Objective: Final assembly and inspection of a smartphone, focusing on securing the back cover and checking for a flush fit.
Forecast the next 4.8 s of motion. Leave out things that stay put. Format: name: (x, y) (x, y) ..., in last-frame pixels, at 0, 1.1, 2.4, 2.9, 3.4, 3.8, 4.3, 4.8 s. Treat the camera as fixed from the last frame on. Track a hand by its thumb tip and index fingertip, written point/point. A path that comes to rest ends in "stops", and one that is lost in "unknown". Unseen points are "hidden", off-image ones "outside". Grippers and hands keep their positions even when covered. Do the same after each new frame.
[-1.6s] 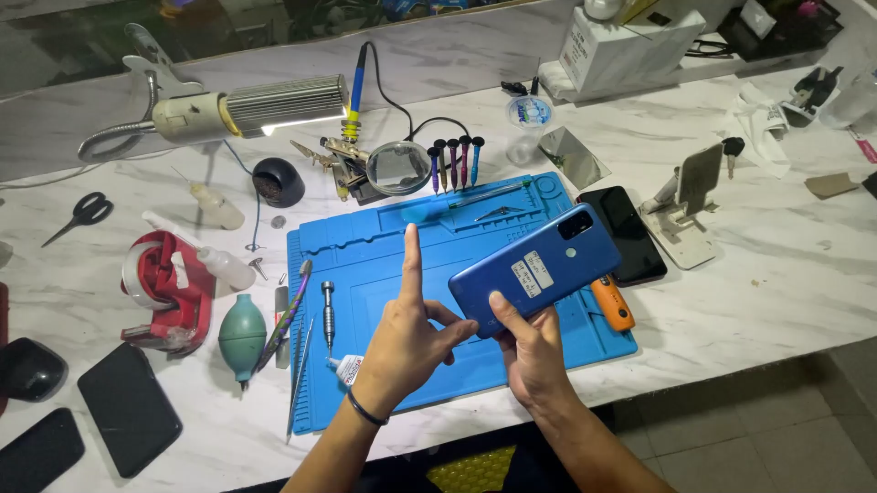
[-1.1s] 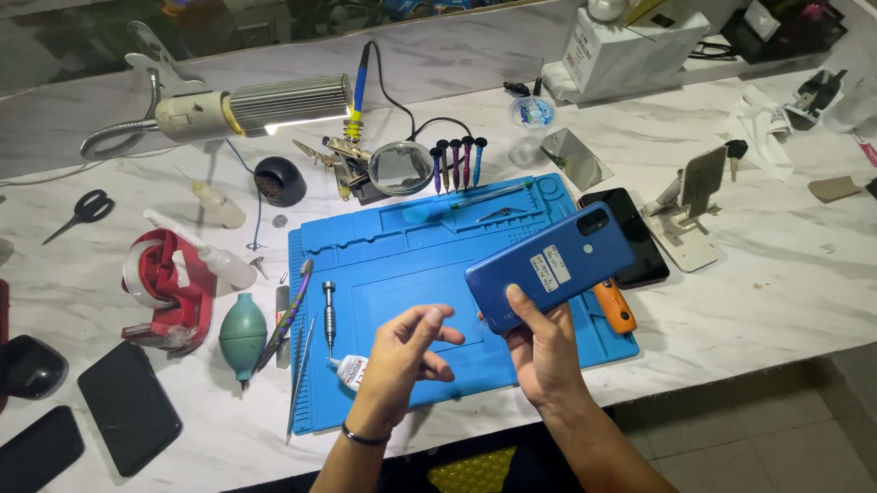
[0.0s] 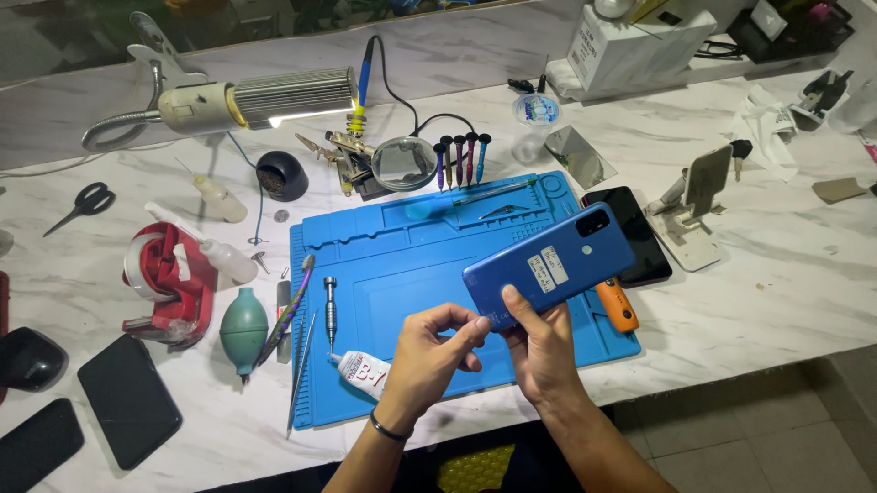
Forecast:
blue smartphone with white labels: (548, 267) (542, 278) (537, 289) (526, 290) (507, 294) (458, 340) (449, 360) (461, 377)
left hand: (487, 319)/(483, 336) (486, 333)/(491, 343) (453, 346)/(453, 317) (474, 338)/(441, 298) (417, 323)/(396, 280) (441, 322)/(430, 267) (437, 334)/(442, 311) (448, 345)/(457, 324)
right hand: (506, 288)/(519, 261) (529, 286)/(521, 260) (517, 301)/(525, 265) (493, 306)/(497, 278) (500, 308)/(492, 282) (450, 375)/(439, 349) (461, 407)/(437, 364) (471, 338)/(468, 312)

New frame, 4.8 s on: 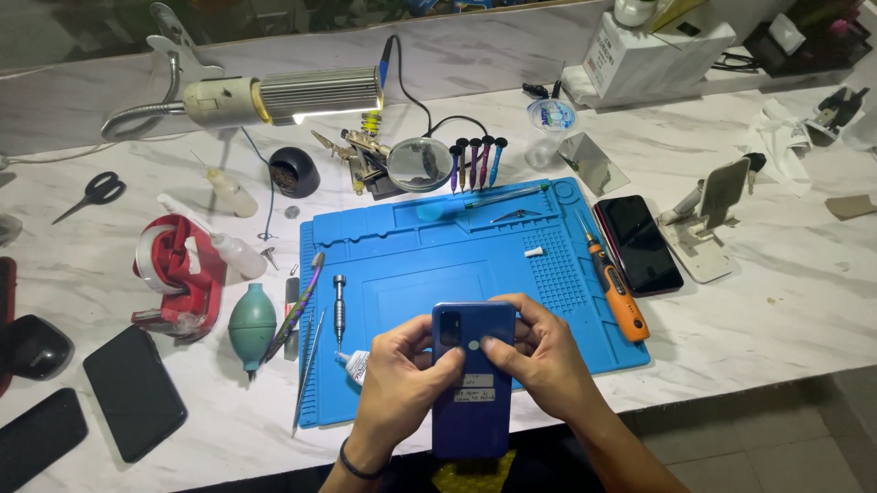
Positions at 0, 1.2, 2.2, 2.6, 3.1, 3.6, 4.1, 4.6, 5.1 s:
blue smartphone with white labels: (473, 381) (481, 391) (483, 402) (481, 395) (491, 397) (505, 410) (511, 419) (509, 413) (504, 418)
left hand: (461, 348)/(470, 327) (476, 354)/(481, 340) (482, 369)/(488, 353) (473, 360)/(480, 347) (465, 352)/(495, 344) (473, 353)/(476, 355) (467, 352)/(475, 362) (471, 352)/(476, 351) (462, 351)/(474, 359)
right hand: (484, 342)/(481, 315) (488, 332)/(502, 338) (487, 338)/(486, 349) (477, 342)/(477, 342) (491, 341)/(500, 345) (494, 353)/(492, 351) (495, 362)/(497, 361) (494, 351)/(493, 350) (488, 363)/(489, 361)

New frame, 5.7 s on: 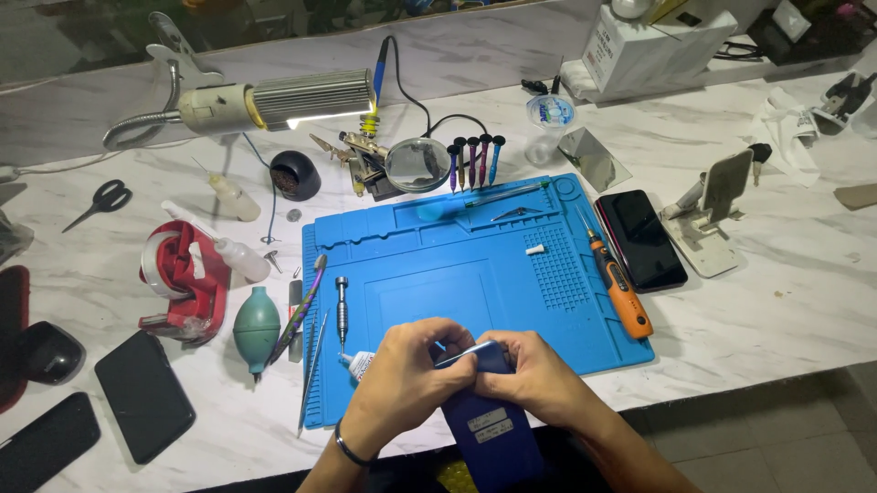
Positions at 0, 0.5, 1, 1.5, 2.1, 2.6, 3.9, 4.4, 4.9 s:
blue smartphone with white labels: (489, 419) (494, 416) (505, 398) (501, 400) (501, 400) (500, 399) (481, 404) (488, 418) (490, 421)
left hand: (468, 358)/(472, 361) (465, 355)/(467, 359) (139, 305)/(149, 305) (172, 303)/(177, 307) (172, 312)/(175, 313) (161, 333)/(185, 334) (297, 340)/(265, 294) (432, 398)/(395, 341) (424, 390)/(391, 362)
right hand: (465, 378)/(472, 374) (480, 354)/(472, 376) (495, 332)/(488, 357) (491, 333)/(479, 357) (491, 335)/(479, 358) (490, 335)/(480, 359) (462, 346)/(453, 366) (458, 357)/(450, 381) (456, 368)/(446, 385)

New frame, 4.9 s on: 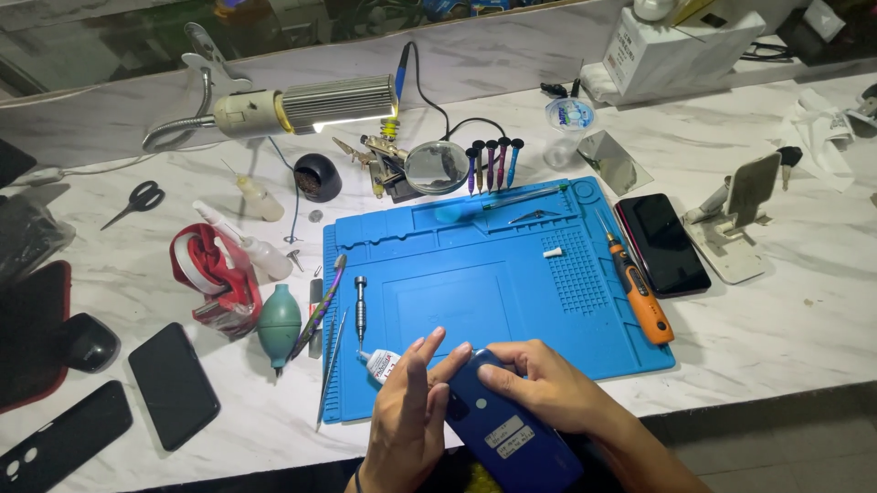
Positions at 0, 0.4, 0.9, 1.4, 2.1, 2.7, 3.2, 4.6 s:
blue smartphone with white labels: (510, 425) (508, 423) (507, 425) (507, 429) (504, 429) (507, 418) stops
left hand: (445, 391)/(414, 362) (444, 403)/(396, 364) (446, 394)/(417, 365) (436, 388)/(425, 370) (468, 356)/(469, 363) (466, 361)/(444, 336) (464, 357)/(440, 322) (459, 353)/(463, 369)
right hand: (477, 370)/(466, 387) (477, 368)/(462, 382) (475, 369)/(456, 385) (476, 366)/(470, 391) (475, 370)/(469, 396) (477, 357)/(485, 386) (477, 359)/(460, 367) (478, 372)/(463, 382)

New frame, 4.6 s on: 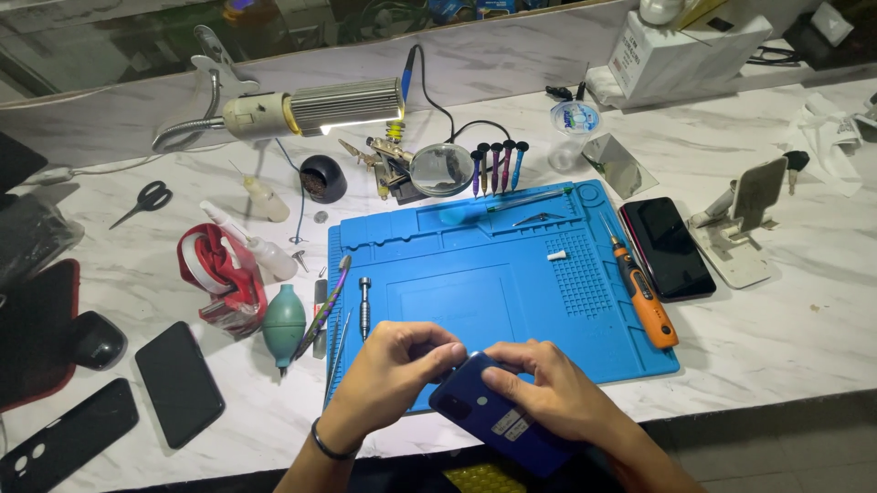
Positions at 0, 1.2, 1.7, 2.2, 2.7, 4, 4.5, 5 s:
blue smartphone with white labels: (504, 415) (516, 391) (517, 377) (519, 380) (515, 379) (512, 381) (507, 405) (543, 367)
left hand: (463, 351)/(466, 366) (263, 311)/(267, 296) (198, 289)/(206, 298) (207, 307)/(210, 312) (217, 311)/(223, 316) (227, 320)/(213, 293) (467, 365)/(446, 284) (468, 325)/(424, 256)
right hand: (482, 370)/(467, 380) (505, 333)/(489, 335) (514, 314)/(500, 317) (514, 317)/(498, 322) (511, 315)/(497, 323) (507, 319)/(492, 326) (485, 348)/(466, 353) (569, 296)/(529, 302)

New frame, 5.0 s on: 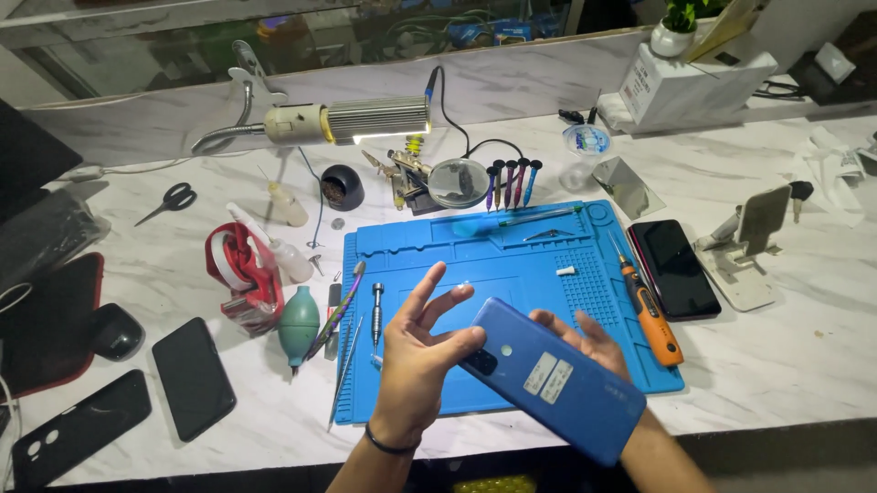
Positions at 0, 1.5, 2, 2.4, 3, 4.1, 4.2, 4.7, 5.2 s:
blue smartphone with white labels: (551, 378) (586, 337) (587, 345) (576, 336) (581, 335) stops
left hand: (482, 331)/(441, 265) (493, 350)/(409, 302) (495, 349)/(412, 304) (478, 365)/(426, 327) (488, 342)/(497, 350) (494, 346)/(497, 351) (493, 345)/(496, 350) (492, 350)/(497, 358) (494, 348)/(495, 351)
right hand: (578, 311)/(538, 315) (524, 348)/(544, 318) (523, 354)/(536, 327) (530, 352)/(544, 319) (527, 352)/(539, 324) (522, 350)/(539, 318) stops

